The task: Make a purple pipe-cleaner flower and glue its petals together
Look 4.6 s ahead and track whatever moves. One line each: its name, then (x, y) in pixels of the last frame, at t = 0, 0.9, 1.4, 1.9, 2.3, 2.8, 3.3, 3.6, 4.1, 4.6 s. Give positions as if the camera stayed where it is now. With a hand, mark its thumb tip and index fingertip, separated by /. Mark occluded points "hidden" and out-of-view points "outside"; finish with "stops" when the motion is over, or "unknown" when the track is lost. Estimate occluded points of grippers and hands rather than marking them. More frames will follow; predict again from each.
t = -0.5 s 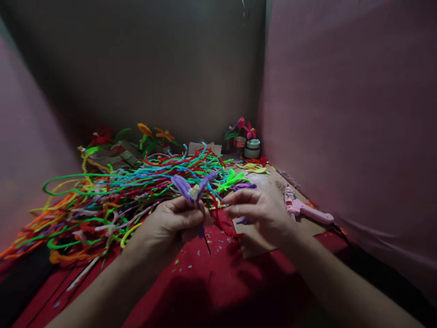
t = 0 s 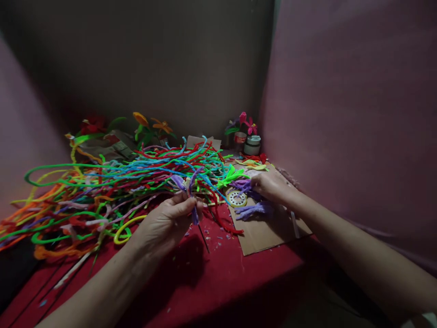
purple pipe-cleaner flower: (188, 185) (210, 202) (195, 193) (192, 188) (194, 190) stops
pink hot glue gun: (301, 206) (301, 206) (295, 203) (297, 198) (289, 208) (267, 233) (258, 235) (256, 235) (259, 234) (263, 233)
purple pipe-cleaner petal: (247, 184) (232, 206) (222, 193) (216, 190) (219, 190) (216, 193) stops
left hand: (196, 202)/(196, 195) (221, 220)/(223, 215) (206, 211)/(204, 205) (203, 205)/(199, 202) (204, 207)/(202, 201) (204, 207)/(200, 205) (205, 209)/(201, 207) (206, 209)/(202, 208) stops
right hand: (258, 188)/(254, 189) (243, 210)/(234, 209) (300, 209)/(289, 194) (304, 206)/(300, 195) unknown

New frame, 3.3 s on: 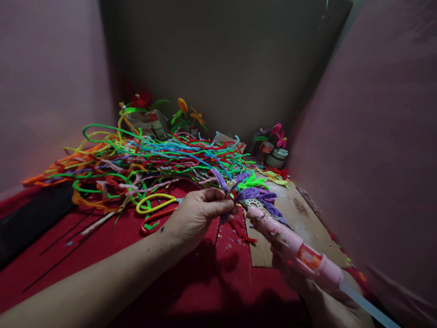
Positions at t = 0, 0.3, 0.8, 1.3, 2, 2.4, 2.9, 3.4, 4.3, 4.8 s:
purple pipe-cleaner flower: (229, 186) (229, 186) (229, 187) (229, 186) (229, 186) (231, 186) (228, 183) (237, 188) (242, 195) (248, 197)
pink hot glue gun: (298, 248) (297, 248) (295, 247) (297, 248) (311, 251) (319, 252) (316, 225) (318, 231) stops
purple pipe-cleaner petal: (249, 194) (249, 195) (249, 194) (249, 194) (249, 195) (252, 194) (251, 192) (264, 198) (265, 197) (268, 195)
left hand: (235, 205)/(231, 201) (237, 206)/(232, 203) (237, 205)/(233, 204) (237, 206)/(232, 206) (238, 206)/(233, 204) (238, 204)/(234, 201) (236, 204)/(232, 195) (248, 213)/(241, 207) (248, 217)/(242, 213) (253, 222)/(244, 217)
right hand: (295, 266)/(273, 236) (291, 264)/(273, 236) (288, 271)/(273, 242) (293, 277)/(276, 245) unknown

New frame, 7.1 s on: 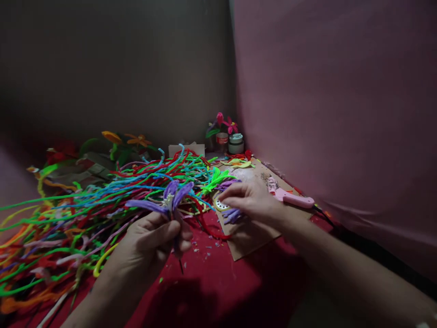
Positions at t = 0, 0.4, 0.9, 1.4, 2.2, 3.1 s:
purple pipe-cleaner flower: (169, 201) (167, 204) (163, 203) (177, 208) (161, 206) (165, 204)
purple pipe-cleaner petal: (183, 192) (180, 196) (174, 195) (187, 199) (173, 195) (175, 195)
purple pipe-cleaner petal: hidden (232, 187) (230, 183) (205, 212) (193, 203) (192, 201)
left hand: (186, 226)/(182, 225) (185, 227)/(175, 227) (180, 222)/(174, 219) (188, 225)/(190, 220) (177, 222)/(176, 216) (178, 220)/(174, 218)
right hand: (224, 204)/(218, 205) (245, 194)/(244, 197) (242, 178)/(238, 178) (218, 209)/(212, 212) (288, 205)/(279, 192) unknown

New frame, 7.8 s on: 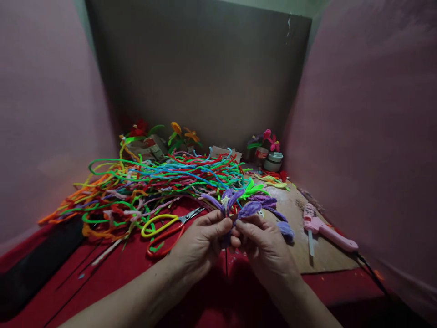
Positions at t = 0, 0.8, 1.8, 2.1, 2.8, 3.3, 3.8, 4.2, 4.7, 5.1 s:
purple pipe-cleaner flower: (225, 201) (238, 210) (237, 217) (236, 222) (219, 195) (219, 194) (229, 200) (232, 203) stops
purple pipe-cleaner petal: (236, 197) (246, 203) (242, 206) (241, 209) (228, 187) (228, 189) (237, 196) (241, 198) stops
purple pipe-cleaner petal: (250, 209) (253, 212) (253, 221) (253, 224) (233, 192) (231, 192) (241, 199) (244, 204) stops
purple pipe-cleaner petal: hidden hidden hidden hidden hidden (271, 200) (256, 215) (258, 209) (258, 212) (257, 213)
left hand: (235, 221)/(234, 222) (240, 232)/(231, 233) (241, 247)/(243, 232) (242, 251)/(246, 234) (228, 217)/(225, 220) (230, 213)/(222, 219) (238, 218)/(238, 214) (240, 224)/(241, 225) stops
right hand: (238, 221)/(238, 228) (238, 223)/(240, 232) (235, 234)/(230, 224) (239, 240)/(238, 238) (268, 205)/(264, 207) (285, 205)/(279, 205) (264, 216)/(261, 210) (262, 220)/(255, 205) (261, 216)/(260, 217) (260, 218)/(259, 218)

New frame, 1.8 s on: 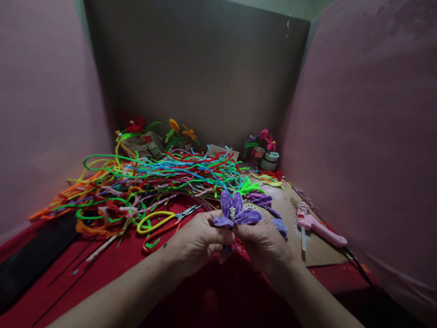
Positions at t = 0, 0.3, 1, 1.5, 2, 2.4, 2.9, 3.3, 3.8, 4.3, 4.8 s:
purple pipe-cleaner flower: (233, 213) (232, 217) (216, 191) (216, 190) (225, 196) (228, 200) (231, 200) (229, 199) (220, 193) stops
pink hot glue gun: (312, 223) (312, 223) (312, 223) (312, 223) (312, 223) (312, 223) (312, 223) (312, 223) (309, 220) (321, 214) (312, 249)
purple pipe-cleaner petal: (238, 202) (237, 205) (225, 184) (224, 186) (233, 193) (237, 195) (240, 197) (238, 195) (226, 190) stops
purple pipe-cleaner petal: (249, 217) (248, 220) (229, 189) (228, 189) (237, 195) (240, 201) (242, 202) (240, 200) (230, 192) stops
purple pipe-cleaner petal: hidden hidden hidden (266, 198) (251, 212) (253, 206) (254, 208) (252, 209) (245, 199) stops
left hand: (236, 242)/(238, 227) (237, 245)/(242, 229) (224, 213)/(221, 216) (226, 209)/(218, 215) (233, 214)/(234, 211) (236, 220)/(237, 221) (237, 220)/(240, 220) (235, 218)/(238, 220) (227, 210)/(226, 213) stops
right hand: (231, 229)/(226, 220) (234, 234)/(234, 233) (263, 203)/(259, 204) (279, 204)/(274, 203) (259, 213)/(257, 207) (257, 216)/(251, 201) (256, 212)/(255, 213) (255, 214)/(254, 215) (321, 232)/(316, 219) (325, 226)/(324, 210) (292, 258)/(283, 233)

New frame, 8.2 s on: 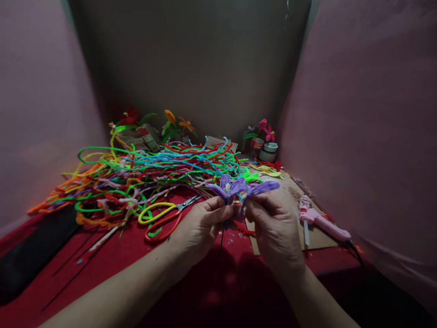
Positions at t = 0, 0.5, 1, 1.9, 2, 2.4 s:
purple pipe-cleaner flower: (227, 189) (235, 192) (232, 194) (238, 201) (239, 203) (237, 197)
purple pipe-cleaner petal: (241, 187) (248, 191) (245, 191) (247, 197) (249, 199) (249, 193)
purple pipe-cleaner petal: (263, 188) (249, 199) (246, 196) (258, 208) (260, 213) (254, 204)
left hand: (236, 206)/(239, 204) (238, 212)/(234, 208) (237, 215)/(233, 214) (243, 231)/(233, 220) (244, 235)/(233, 223) (241, 227)/(235, 207)
right hand: (246, 203)/(247, 205) (240, 211)/(235, 207) (233, 210)/(233, 205) (235, 218)/(237, 219) (236, 221)/(239, 223) (235, 214)/(235, 216)

